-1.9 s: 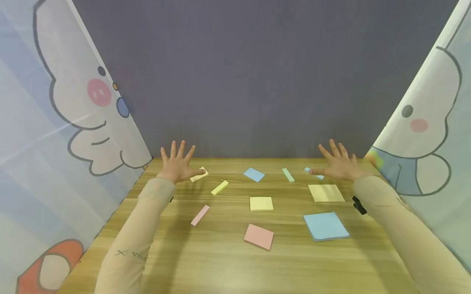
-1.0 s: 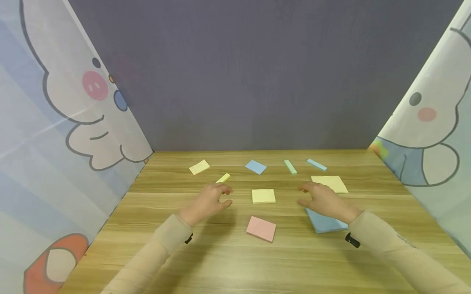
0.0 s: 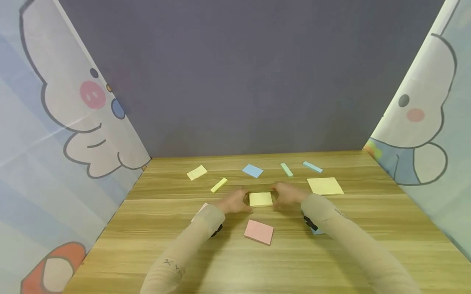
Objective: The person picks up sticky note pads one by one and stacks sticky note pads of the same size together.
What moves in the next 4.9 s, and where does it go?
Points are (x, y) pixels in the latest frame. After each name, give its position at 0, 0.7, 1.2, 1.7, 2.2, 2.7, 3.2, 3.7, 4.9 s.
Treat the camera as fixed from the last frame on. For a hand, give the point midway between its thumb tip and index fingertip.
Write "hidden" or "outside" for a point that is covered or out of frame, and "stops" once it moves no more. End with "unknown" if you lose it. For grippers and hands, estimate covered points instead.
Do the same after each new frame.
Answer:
left hand: (251, 204) (253, 203) (254, 202) (253, 202) (253, 203) (246, 201) (252, 222) (252, 234) (251, 235)

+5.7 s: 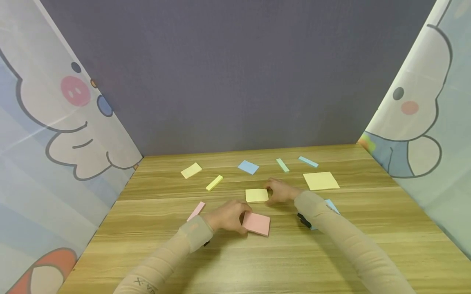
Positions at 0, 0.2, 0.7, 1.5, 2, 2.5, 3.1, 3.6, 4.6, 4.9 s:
pink rectangular sticky note pad: (256, 224) (256, 221) (254, 214) (254, 196) stops
left hand: (249, 228) (248, 224) (247, 219) (246, 200) (246, 196) (249, 197) stops

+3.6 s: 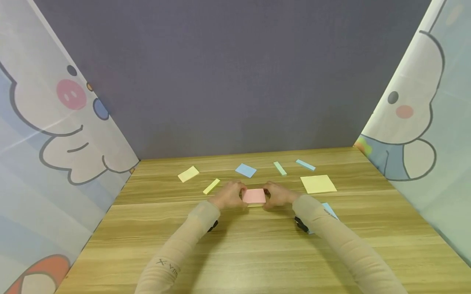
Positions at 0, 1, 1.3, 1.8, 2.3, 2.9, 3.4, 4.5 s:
left hand: (246, 204) (247, 203) (248, 203) (247, 206) (247, 206) (246, 203) (247, 205) (238, 170)

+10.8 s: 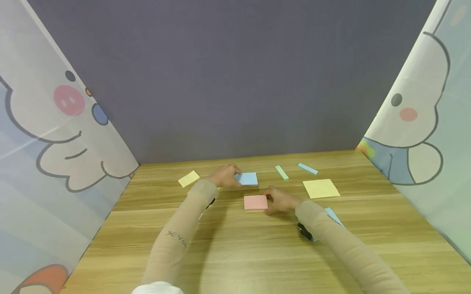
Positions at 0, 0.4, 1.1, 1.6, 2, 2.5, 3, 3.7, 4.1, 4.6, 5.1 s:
small blue rectangular sticky note pad: (247, 179) (248, 179) (253, 183) (256, 189) (257, 192) (258, 195) (256, 198) stops
left hand: (241, 181) (242, 182) (247, 186) (250, 193) (253, 195) (252, 200) (252, 202) (251, 206) stops

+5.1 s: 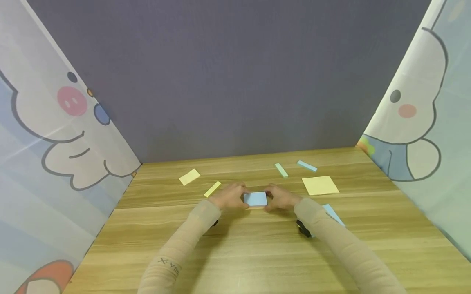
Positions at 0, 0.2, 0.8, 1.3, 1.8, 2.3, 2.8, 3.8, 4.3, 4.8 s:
left hand: (250, 204) (250, 204) (251, 204) (251, 205) (251, 202) (237, 185) (202, 170) (182, 179) (183, 184) (182, 184)

